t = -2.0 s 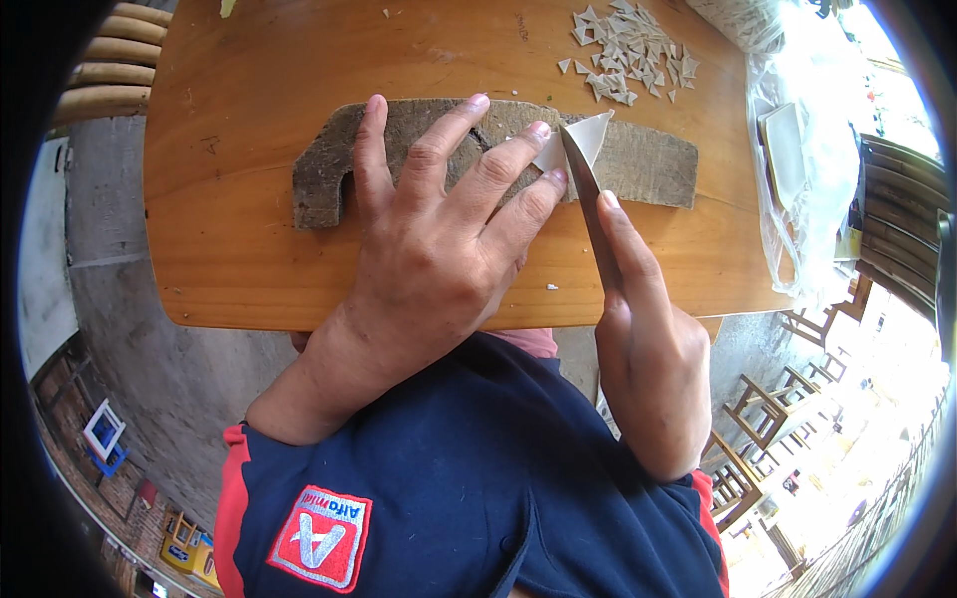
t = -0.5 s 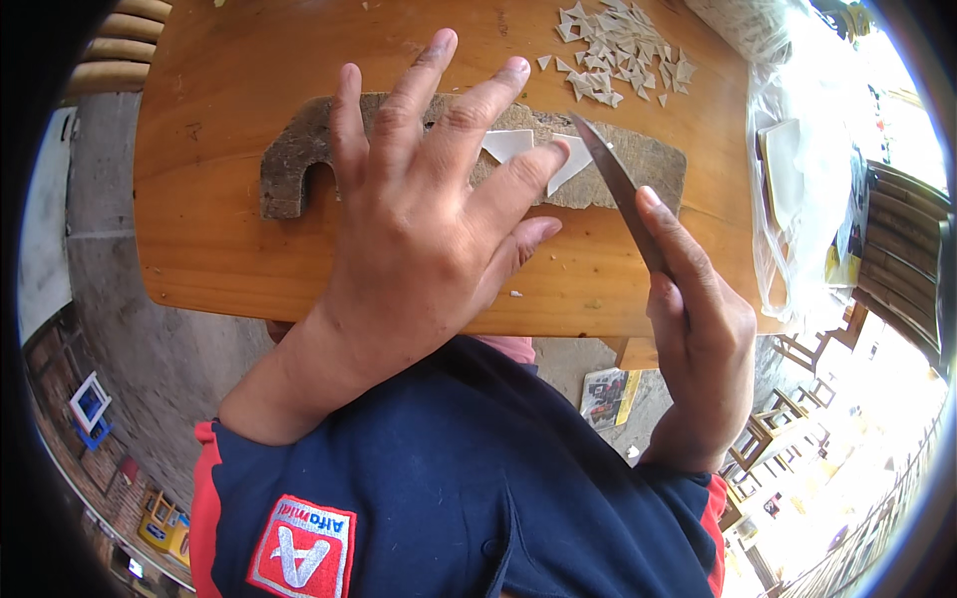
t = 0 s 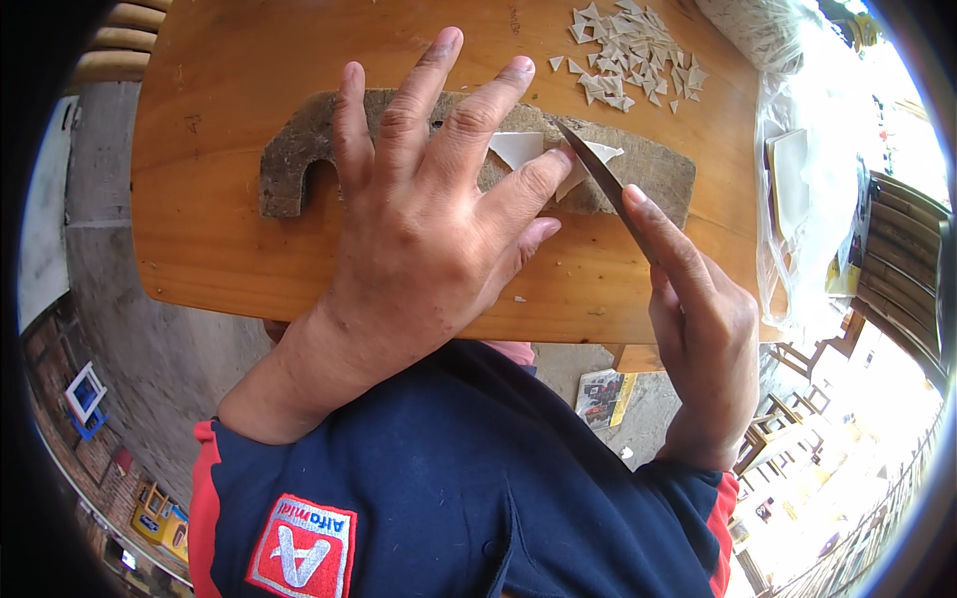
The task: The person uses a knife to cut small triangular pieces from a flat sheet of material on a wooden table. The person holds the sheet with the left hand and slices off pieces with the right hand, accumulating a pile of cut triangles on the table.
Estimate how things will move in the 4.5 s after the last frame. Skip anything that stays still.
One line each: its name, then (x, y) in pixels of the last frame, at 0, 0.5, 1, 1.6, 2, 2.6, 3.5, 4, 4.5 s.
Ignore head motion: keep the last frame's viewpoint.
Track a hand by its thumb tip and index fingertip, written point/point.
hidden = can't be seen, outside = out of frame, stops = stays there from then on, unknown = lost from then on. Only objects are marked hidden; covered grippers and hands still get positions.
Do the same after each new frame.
kitchen knife: (610, 187) (609, 185) (591, 168) (622, 235) (657, 231) (622, 206) (642, 265) (644, 262) (638, 214)
pale translucent triangular sheet: (583, 165) (582, 161) (577, 157) (568, 151) (588, 165) (602, 164) (606, 160) (604, 163) (601, 174)
right hand: (674, 279)/(632, 205) (676, 283)/(629, 203) (666, 279)/(613, 197) (679, 318)/(646, 246) (690, 323)/(677, 245) (652, 310)/(642, 211) (672, 346)/(666, 274) (686, 346)/(671, 270) (696, 309)/(666, 235)

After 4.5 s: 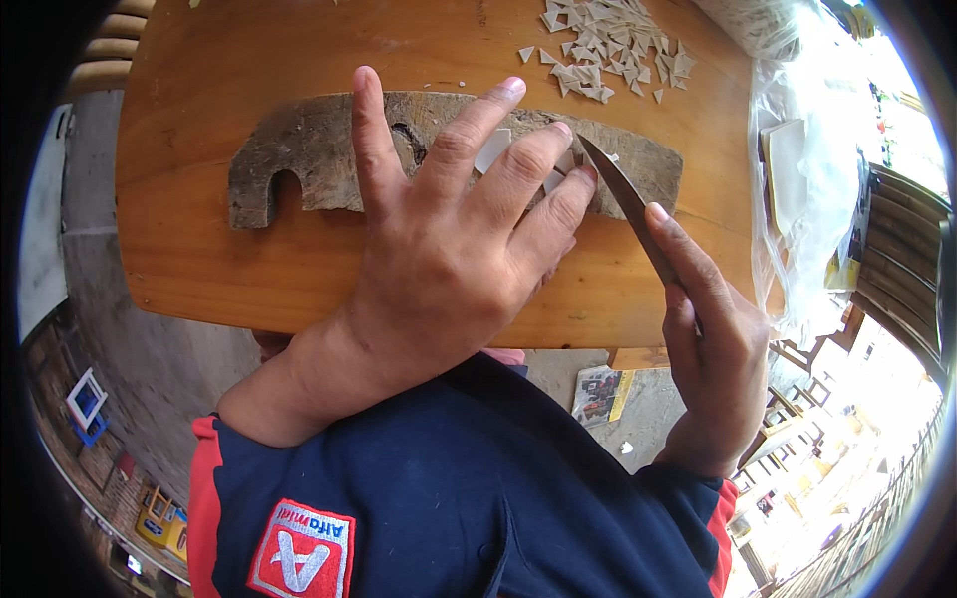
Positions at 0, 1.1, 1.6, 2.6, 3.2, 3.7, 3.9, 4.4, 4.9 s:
kitchen knife: (631, 205) (617, 187) (652, 242) (660, 252) (635, 210) (633, 209) (623, 190) (659, 251) (655, 237)
pale translucent triangular sheet: (592, 166) (592, 160) (594, 157) (602, 161) (600, 165) (601, 165) (600, 162) (614, 166) (616, 162)
left hand: (543, 234)/(573, 181) (536, 225)/(571, 176) (546, 230)/(583, 158) (549, 239)/(588, 169) (545, 241)/(587, 173) (545, 236)/(584, 172) (547, 233)/(586, 168) (555, 237)/(590, 172) (550, 240)/(601, 168)
right hand: (691, 299)/(658, 225) (685, 293)/(642, 210) (700, 328)/(672, 250) (700, 337)/(675, 262) (682, 310)/(656, 230) (673, 314)/(650, 218) (662, 306)/(642, 206) (690, 335)/(679, 257) (692, 331)/(678, 247)

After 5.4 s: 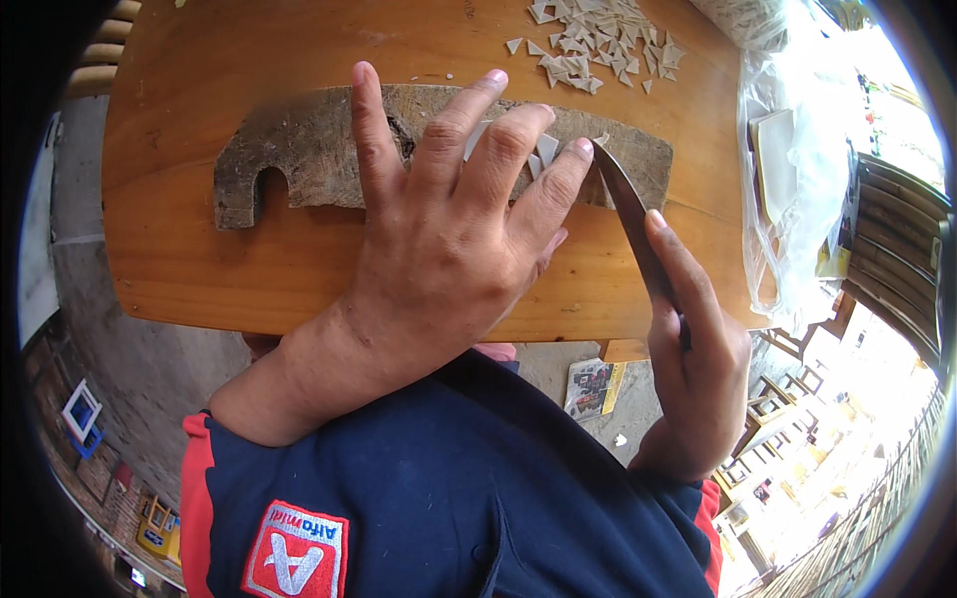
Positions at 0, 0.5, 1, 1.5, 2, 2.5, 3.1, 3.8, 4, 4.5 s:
kitchen knife: (632, 218) (627, 227) (615, 250) (644, 218) (623, 200) (611, 196) (625, 208) (613, 194) (590, 184) (565, 169)
pale translucent triangular sheet: (595, 148) (570, 167) (564, 172) (572, 155) (576, 165) (568, 158) (526, 139) stops
left hand: (531, 226)/(579, 153) (529, 224)/(552, 178) (522, 219)/(549, 167) (521, 222)/(559, 166) (517, 219)/(561, 173) (513, 214)/(551, 171) (503, 207)/(506, 147) (505, 206)/(511, 154) (504, 205)/(510, 162) (493, 197)/(507, 161)
right hand: (676, 310)/(654, 228) (682, 308)/(657, 233) (674, 330)/(640, 258) (686, 301)/(663, 223) (697, 282)/(650, 210) (680, 280)/(641, 212) (685, 277)/(651, 218) (679, 269)/(639, 206) (672, 265)/(622, 199) (666, 260)/(596, 188)

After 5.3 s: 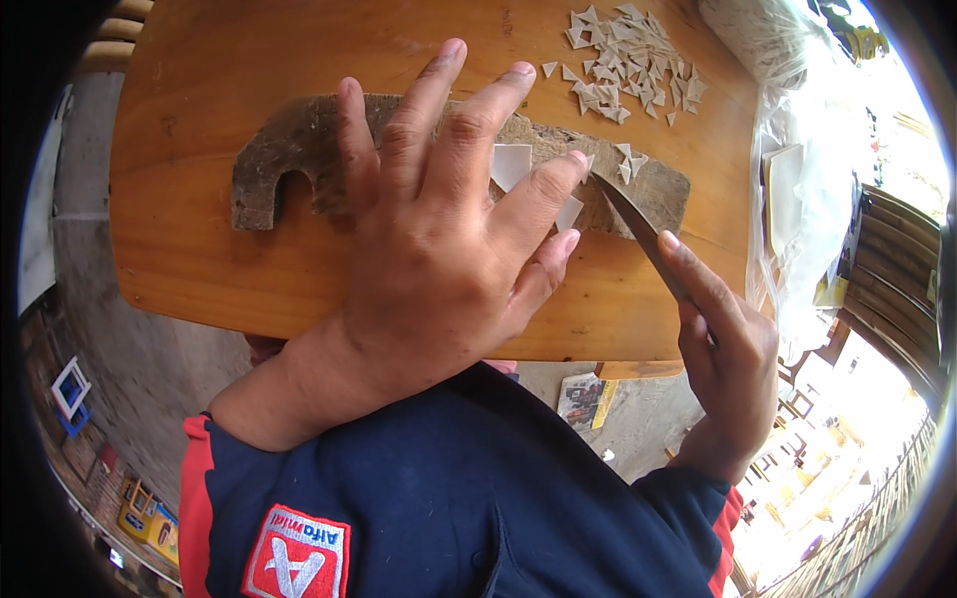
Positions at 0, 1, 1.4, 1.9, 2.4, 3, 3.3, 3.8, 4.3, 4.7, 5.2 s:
kitchen knife: (643, 232) (630, 206) (621, 202) (620, 222) (614, 239) (610, 219) (602, 212) (599, 210) (637, 218) (607, 226) (620, 225)
pale translucent triangular sheet: (583, 166) (564, 173) (558, 172) (521, 186) (542, 185) (545, 175) (550, 181) (559, 183) (569, 223) (556, 219) (545, 219)
left hand: (540, 231)/(564, 170) (525, 237)/(559, 191) (517, 239)/(553, 191) (470, 224)/(496, 189) (484, 232)/(521, 193) (492, 231)/(527, 190) (501, 232)/(529, 190) (509, 231)/(539, 191) (509, 228)/(543, 190) (457, 245)/(521, 223) (453, 239)/(513, 219)
right hand: (699, 306)/(668, 244) (711, 279)/(660, 210) (705, 283)/(656, 212) (699, 293)/(648, 231) (691, 315)/(645, 249) (671, 293)/(637, 235) (662, 291)/(627, 228) (654, 299)/(617, 230) (679, 292)/(653, 232) (684, 302)/(637, 235) (700, 297)/(660, 237)

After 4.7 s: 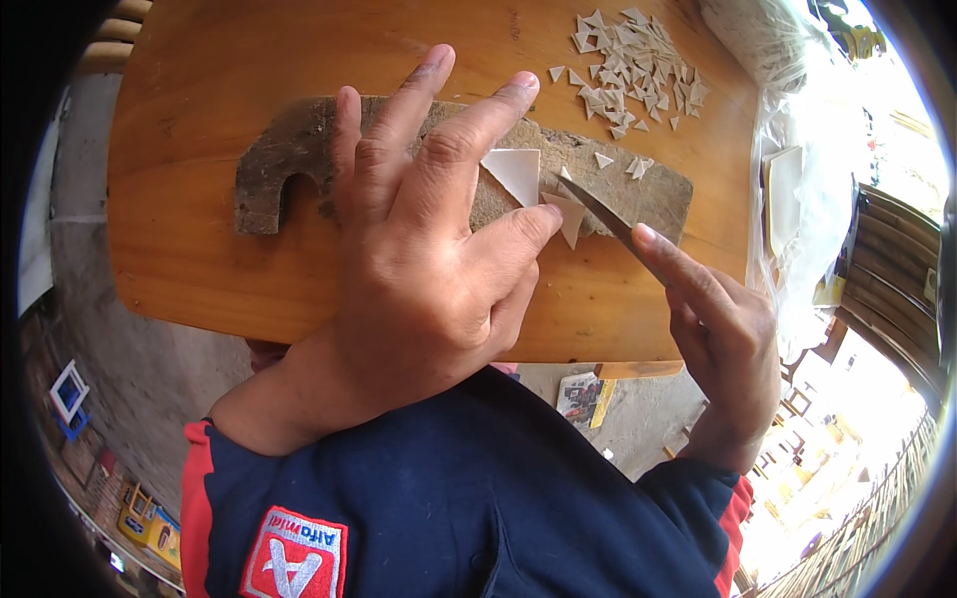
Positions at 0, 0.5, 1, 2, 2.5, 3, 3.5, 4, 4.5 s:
kitchen knife: (613, 223) (626, 222) (669, 203) (633, 234) (589, 202) (601, 203) (598, 188) (646, 248) (637, 202)
pale translucent triangular sheet: (567, 215) (556, 215) (553, 218) (537, 175) (564, 168) (583, 168) (582, 164) (605, 156) (602, 163)
left hand: (467, 242)/(532, 220) (462, 236)/(523, 215) (486, 231)/(531, 199) (509, 184)/(494, 174) (508, 204)/(550, 168) (525, 209)/(567, 169) (530, 205)/(569, 165) (545, 213)/(582, 158) (550, 224)/(591, 169)
right hand: (689, 298)/(644, 232) (705, 292)/(666, 233) (701, 262)/(683, 200) (644, 298)/(647, 237) (611, 287)/(606, 217) (614, 291)/(617, 218) (612, 301)/(619, 192) (659, 341)/(662, 254) (683, 281)/(658, 210)

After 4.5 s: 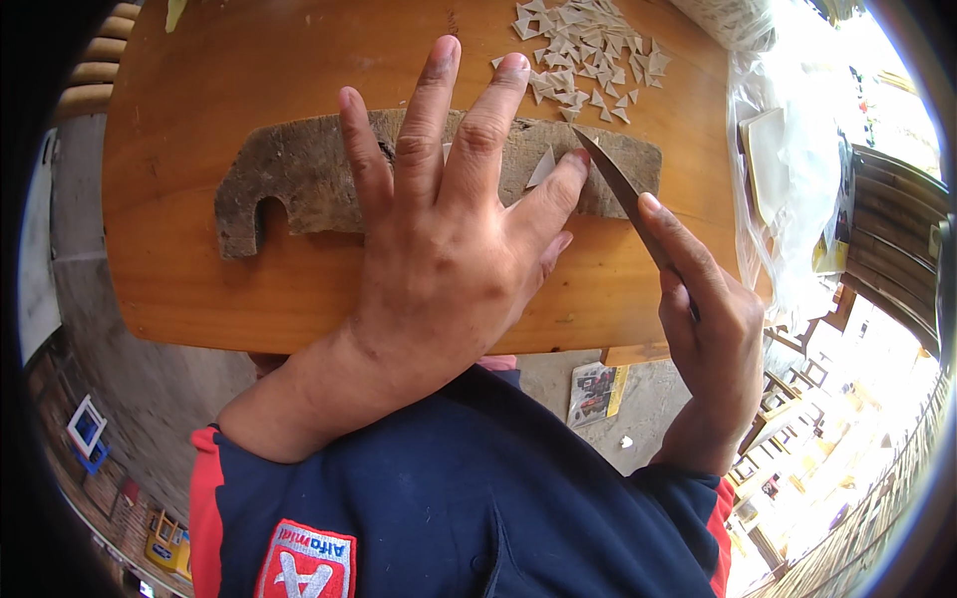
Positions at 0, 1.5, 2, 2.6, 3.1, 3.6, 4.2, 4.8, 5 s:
kitchen knife: (627, 197) (656, 183) (685, 190) (691, 190) (715, 179) (724, 169) (667, 234) (657, 230) (656, 230)
pale translucent triangular sheet: (583, 160) (594, 160) (630, 172) (626, 172) (622, 173) (630, 181) (629, 185) stops
left hand: (534, 231)/(571, 168) (515, 201)/(576, 155) (531, 211)/(595, 171) unknown
right hand: (684, 278)/(650, 205) (735, 238)/(686, 180) (764, 248)/(722, 187) (766, 239)/(724, 188) (762, 231)/(734, 172) (766, 225)/(738, 167) (687, 327)/(686, 252) (678, 315)/(675, 240) (679, 317)/(674, 244)

